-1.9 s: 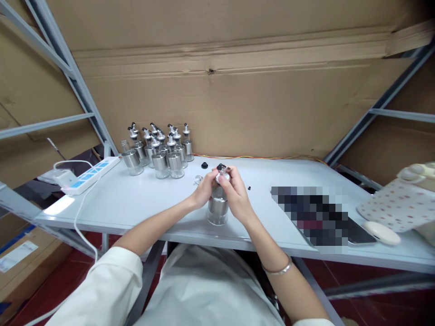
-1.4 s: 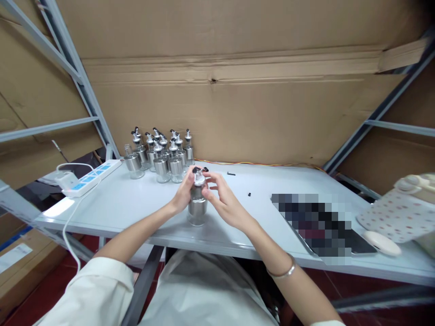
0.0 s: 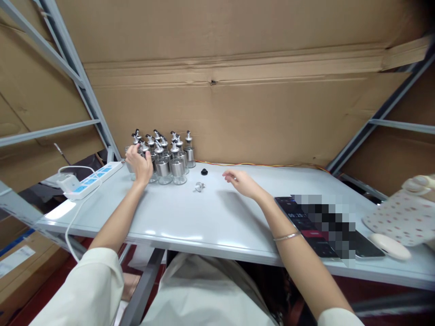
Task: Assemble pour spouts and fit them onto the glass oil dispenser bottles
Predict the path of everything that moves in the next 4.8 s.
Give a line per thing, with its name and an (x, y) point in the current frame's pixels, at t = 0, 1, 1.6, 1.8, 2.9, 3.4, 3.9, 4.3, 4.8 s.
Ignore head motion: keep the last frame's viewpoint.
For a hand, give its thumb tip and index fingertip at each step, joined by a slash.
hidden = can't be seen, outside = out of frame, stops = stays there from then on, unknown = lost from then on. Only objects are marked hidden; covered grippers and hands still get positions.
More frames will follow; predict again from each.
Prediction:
silver metal pour spout: (200, 187) (204, 189) (227, 205) (224, 204) (222, 201) (222, 202) (221, 200) (222, 199) (224, 197)
tiny black spout tip cap: (250, 196) (250, 196) (250, 196) (250, 196) (250, 196) (250, 195) (244, 192) (232, 195) (228, 191)
left hand: (148, 153)/(138, 144) (208, 195)/(206, 186) (230, 216)/(221, 210) (227, 214)/(221, 208) (225, 219)/(227, 212) (223, 219)/(229, 211) (223, 218)/(229, 211) (225, 217)/(228, 208) (225, 212)/(229, 204)
right hand: (228, 176)/(222, 177) (229, 201)/(224, 202) (228, 204)/(230, 205) (228, 203)/(227, 200) (228, 183)/(230, 188) (255, 201)/(247, 194) (246, 196)/(244, 194) (233, 199)/(231, 196) (229, 194)/(229, 190)

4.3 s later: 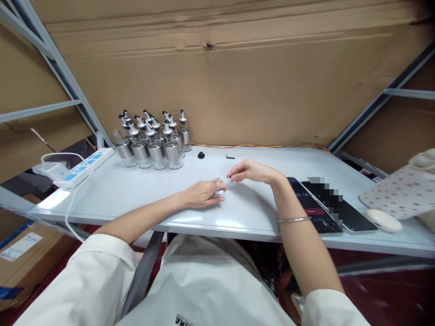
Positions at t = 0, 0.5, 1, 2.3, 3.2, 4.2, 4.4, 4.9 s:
silver metal pour spout: (219, 182) (221, 180) (221, 181) (221, 184) (219, 182) (220, 171) (221, 174) (229, 176)
round black spout stopper: (201, 155) (201, 155) (201, 155) (201, 155) (201, 155) (201, 156) (208, 163) (213, 173)
left hand: (222, 200)/(226, 191) (222, 195)/(227, 187) (223, 196)/(226, 187) (219, 201)/(227, 193) (220, 197)/(224, 187) (201, 159)/(203, 157) (209, 161)/(210, 160) (209, 174)/(207, 173)
right hand: (231, 181)/(229, 179) (226, 177)/(226, 173) (226, 178)/(228, 174) (226, 183)/(216, 183) (224, 183)/(219, 182) (226, 171)/(229, 169) (228, 175)/(226, 170) (230, 174)/(233, 171)

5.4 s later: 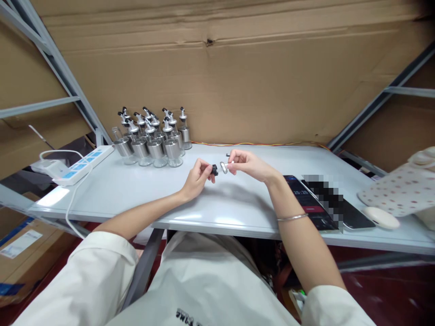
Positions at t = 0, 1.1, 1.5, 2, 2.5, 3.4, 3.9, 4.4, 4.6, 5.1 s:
left hand: (212, 166)/(208, 169) (216, 174)/(212, 167) (215, 174)/(214, 167) (215, 177)/(217, 171) (216, 177)/(216, 171) (216, 171)/(215, 170) (217, 175)/(214, 169) (219, 176)/(213, 171) (218, 177)/(211, 172) (219, 180)/(210, 173)
right hand: (225, 167)/(231, 165) (223, 170)/(224, 169) (221, 173)/(223, 175) (222, 177)/(226, 177) (222, 173)/(222, 173) (221, 175)/(219, 172) (221, 178)/(218, 173) stops

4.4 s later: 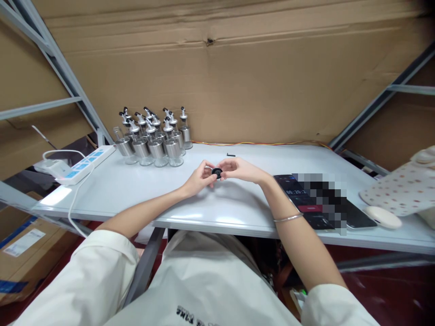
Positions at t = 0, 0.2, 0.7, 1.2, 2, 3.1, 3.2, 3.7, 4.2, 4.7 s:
left hand: (219, 176)/(213, 171) (219, 177)/(212, 171) (219, 180)/(211, 172) (218, 182)/(212, 174) (216, 182)/(213, 175) (214, 183)/(212, 177) (215, 182)/(212, 175) (217, 180)/(215, 168) (216, 177)/(220, 169) (216, 181)/(225, 172)
right hand: (221, 178)/(217, 173) (220, 178)/(216, 174) (219, 179)/(216, 174) (220, 180)/(217, 174) (220, 180)/(217, 175) (218, 181)/(217, 175) (218, 181)/(217, 174) (220, 178)/(219, 170) (219, 175)/(219, 169) (219, 165)/(221, 166)

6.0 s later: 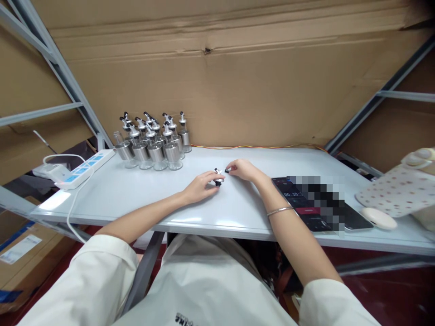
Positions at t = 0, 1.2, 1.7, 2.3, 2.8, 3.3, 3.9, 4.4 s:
right hand: (230, 173)/(225, 171) (224, 169)/(224, 168) (222, 173)/(221, 171) (223, 174)/(222, 170) (222, 171)/(224, 170) (223, 171)/(222, 170) (223, 179)/(215, 169) (223, 180)/(218, 171)

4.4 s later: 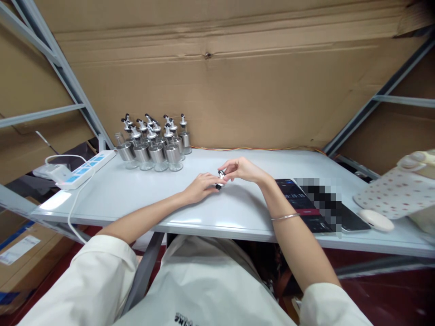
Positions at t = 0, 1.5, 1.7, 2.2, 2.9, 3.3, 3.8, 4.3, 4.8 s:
right hand: (223, 182)/(218, 173) (226, 180)/(220, 171) (226, 181)/(219, 172) (225, 179)/(220, 171) (222, 168)/(222, 165) (221, 168)/(221, 165) (220, 173)/(220, 169) (218, 168)/(219, 168) (217, 166)/(221, 165)

